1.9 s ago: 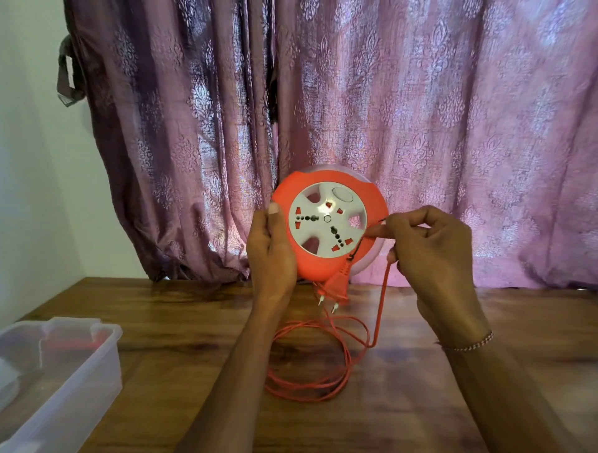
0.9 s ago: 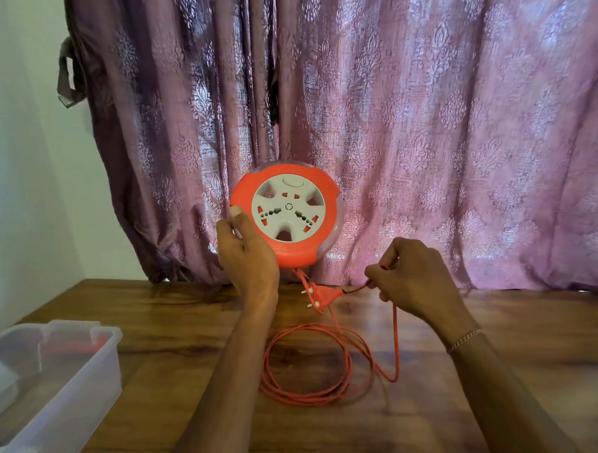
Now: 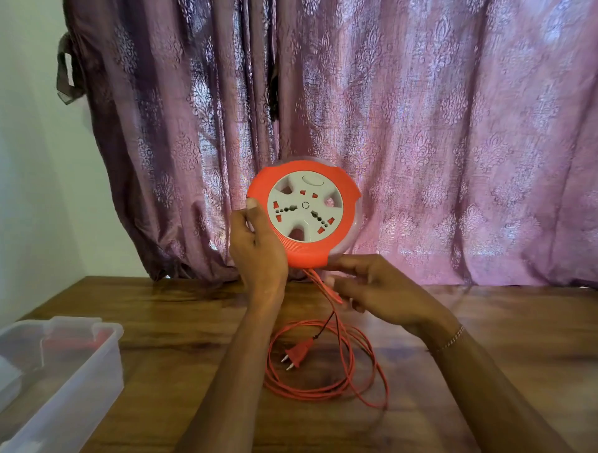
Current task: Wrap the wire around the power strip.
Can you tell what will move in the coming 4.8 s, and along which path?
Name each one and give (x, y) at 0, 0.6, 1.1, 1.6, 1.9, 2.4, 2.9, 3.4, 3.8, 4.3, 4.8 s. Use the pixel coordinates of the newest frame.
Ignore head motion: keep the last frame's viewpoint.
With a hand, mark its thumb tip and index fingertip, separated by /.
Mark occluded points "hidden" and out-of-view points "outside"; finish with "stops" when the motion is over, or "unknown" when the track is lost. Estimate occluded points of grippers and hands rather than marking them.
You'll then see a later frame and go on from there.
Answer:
round orange and white power strip reel with cord: (305, 210) (301, 213) (291, 204) (309, 213) (332, 229) (350, 249) (354, 245) (351, 239) (356, 242) (354, 241) (358, 246)
left hand: (249, 200)/(268, 217) (244, 200)/(263, 217) (234, 199)/(256, 211) (254, 198)/(268, 217) (283, 200)/(285, 228) (313, 208)/(309, 233) (312, 205)/(312, 230) (303, 203)/(304, 230) (313, 205)/(307, 235) (307, 205)/(306, 233) (317, 207)/(315, 233)
right hand: (326, 279)/(312, 271) (349, 301)/(341, 291) (315, 331)/(333, 327) (344, 302)/(352, 301) (372, 254)/(345, 251) (368, 269)/(325, 259) (335, 262)/(345, 213) (374, 263)/(326, 249) (354, 266)/(341, 218) (377, 254)/(338, 249) (367, 272)/(338, 228)

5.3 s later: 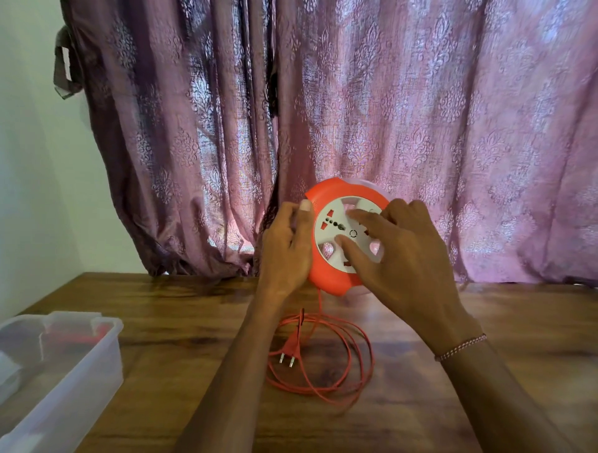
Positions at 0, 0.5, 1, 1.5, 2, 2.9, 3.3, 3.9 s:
right hand: (347, 234)/(354, 210) (370, 256)/(329, 245) (343, 258)/(339, 209) (367, 244)/(340, 236) (356, 262)/(334, 219) (376, 257)/(332, 240) (341, 254)/(352, 210) (379, 260)/(331, 253)

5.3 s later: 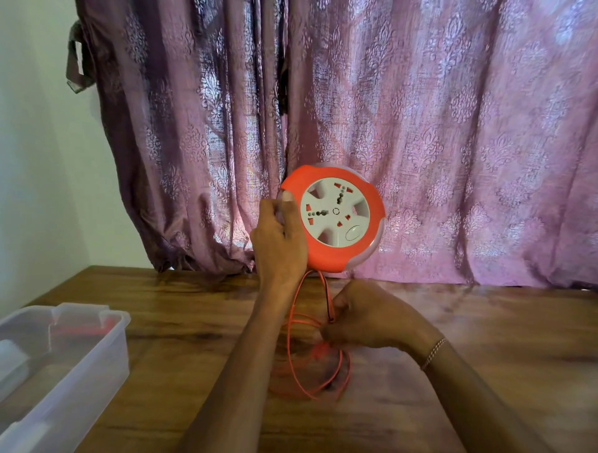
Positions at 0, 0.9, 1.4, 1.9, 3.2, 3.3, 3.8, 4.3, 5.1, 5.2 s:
round orange and white power strip reel with cord: (335, 217) (332, 217) (333, 217) (347, 225) (361, 236) stops
left hand: (285, 195)/(289, 218) (283, 197)/(287, 219) (285, 196)/(288, 219) (301, 196)/(299, 225) (318, 199)/(313, 226) (317, 199)/(314, 227) (325, 202)/(322, 227) (318, 199)/(317, 224) (321, 201)/(321, 226) (322, 199)/(322, 225)
right hand: (321, 335)/(342, 335) (336, 345)/(324, 318) (358, 341)/(338, 331) (374, 256)/(373, 253) (358, 240)/(359, 215) (381, 250)/(350, 246) (367, 263)/(344, 218) (368, 242)/(359, 220) (343, 243)/(362, 207) (351, 243)/(364, 212)

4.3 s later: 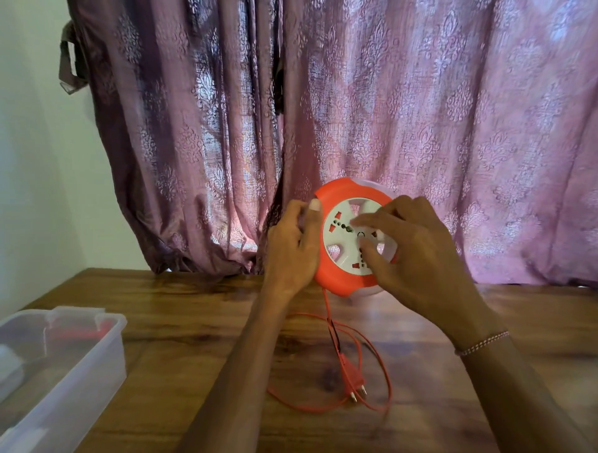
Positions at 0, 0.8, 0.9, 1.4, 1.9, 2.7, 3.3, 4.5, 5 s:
round orange and white power strip reel with cord: (357, 236) (361, 238) (361, 238) (363, 241) (360, 240) (334, 218) (334, 219) (328, 216) (333, 219)
left hand: (314, 199)/(314, 224) (318, 201)/(318, 226) (319, 199)/(319, 225) (321, 203)/(321, 227) (317, 203)/(317, 228) (282, 193)/(286, 224) (284, 194)/(286, 225) (276, 195)/(282, 219) (283, 196)/(285, 223)
right hand: (365, 242)/(356, 220) (340, 244)/(359, 207) (348, 243)/(361, 212) (380, 255)/(336, 234) (338, 251)/(353, 205) (320, 334)/(314, 334) (323, 353)/(323, 332) (334, 293)/(340, 285) (311, 329)/(314, 326)

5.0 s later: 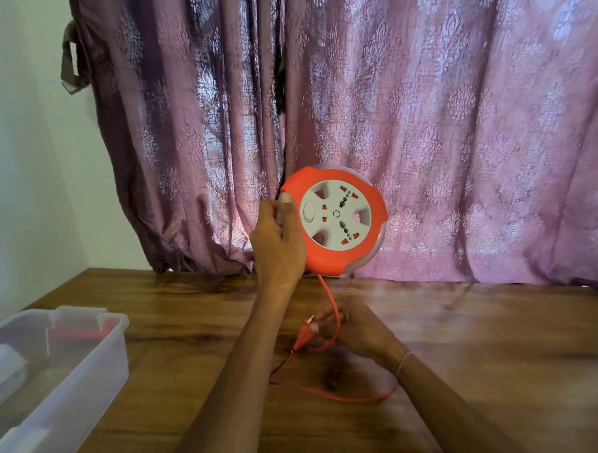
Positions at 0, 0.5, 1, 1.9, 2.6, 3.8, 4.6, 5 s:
round orange and white power strip reel with cord: (335, 219) (335, 219) (349, 231) (359, 239) stops
left hand: (285, 195)/(287, 223) (284, 193)/(287, 224) (302, 197)/(302, 225) (316, 200)/(316, 226) (320, 201)/(318, 224) stops
right hand: (313, 329)/(316, 325) (365, 256)/(359, 258) (385, 257)/(341, 252) (340, 251)/(355, 210) (362, 264)/(340, 219) (351, 257)/(352, 211) (373, 262)/(342, 220) (346, 238)/(360, 208)

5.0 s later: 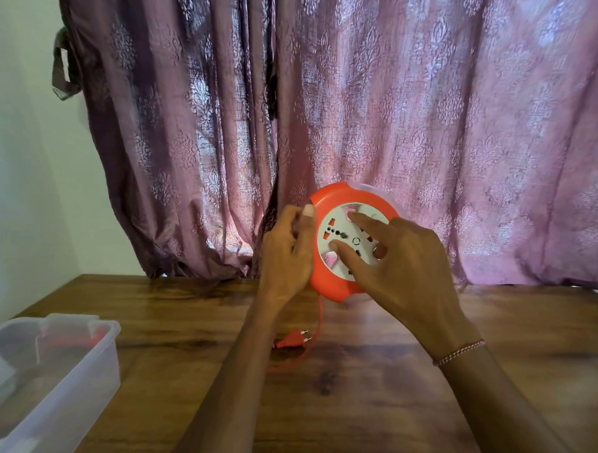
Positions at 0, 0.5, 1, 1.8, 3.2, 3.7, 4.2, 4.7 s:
round orange and white power strip reel with cord: (353, 242) (352, 245) (354, 244) (350, 245) (355, 247) (355, 252) (342, 236) (339, 243)
left hand: (308, 203)/(312, 227) (310, 206)/(310, 229) (310, 207)/(309, 233) (308, 208)/(308, 233) (313, 208)/(310, 232) (313, 211)/(311, 237) (294, 201)/(297, 228) (280, 213)/(289, 238)
right hand: (337, 242)/(351, 212) (368, 270)/(330, 253) (336, 260)/(343, 214) (367, 277)/(327, 249) (357, 273)/(333, 228) (336, 270)/(343, 220) (359, 228)/(396, 184) (342, 236)/(352, 227)

